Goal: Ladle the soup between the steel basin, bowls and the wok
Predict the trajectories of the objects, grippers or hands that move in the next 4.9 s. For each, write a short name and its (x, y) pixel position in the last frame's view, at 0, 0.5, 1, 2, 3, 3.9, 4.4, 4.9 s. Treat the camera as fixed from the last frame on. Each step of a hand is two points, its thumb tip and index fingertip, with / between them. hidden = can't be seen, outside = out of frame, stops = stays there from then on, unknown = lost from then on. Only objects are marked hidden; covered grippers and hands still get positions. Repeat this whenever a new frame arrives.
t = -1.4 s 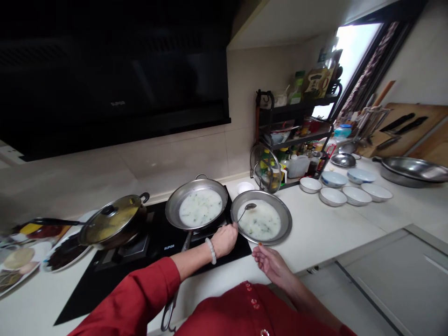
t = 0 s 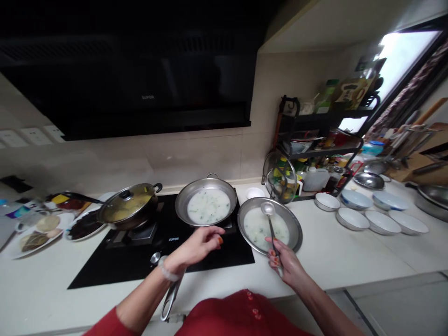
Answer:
steel ladle: (271, 227) (234, 202) (220, 210) (224, 210) (273, 223) (242, 211) (226, 205) (225, 206)
left hand: (221, 241)/(225, 234) (194, 248)/(199, 246) (199, 247)/(195, 250) stops
right hand: (271, 238)/(269, 239) (246, 214)/(248, 219) (232, 216)/(228, 216) (241, 213)/(237, 210) (294, 240)/(285, 233) unknown

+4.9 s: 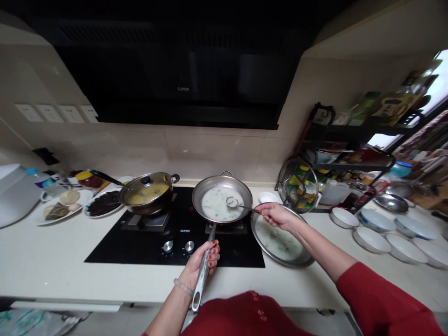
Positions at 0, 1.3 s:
steel ladle: (243, 206) (255, 207)

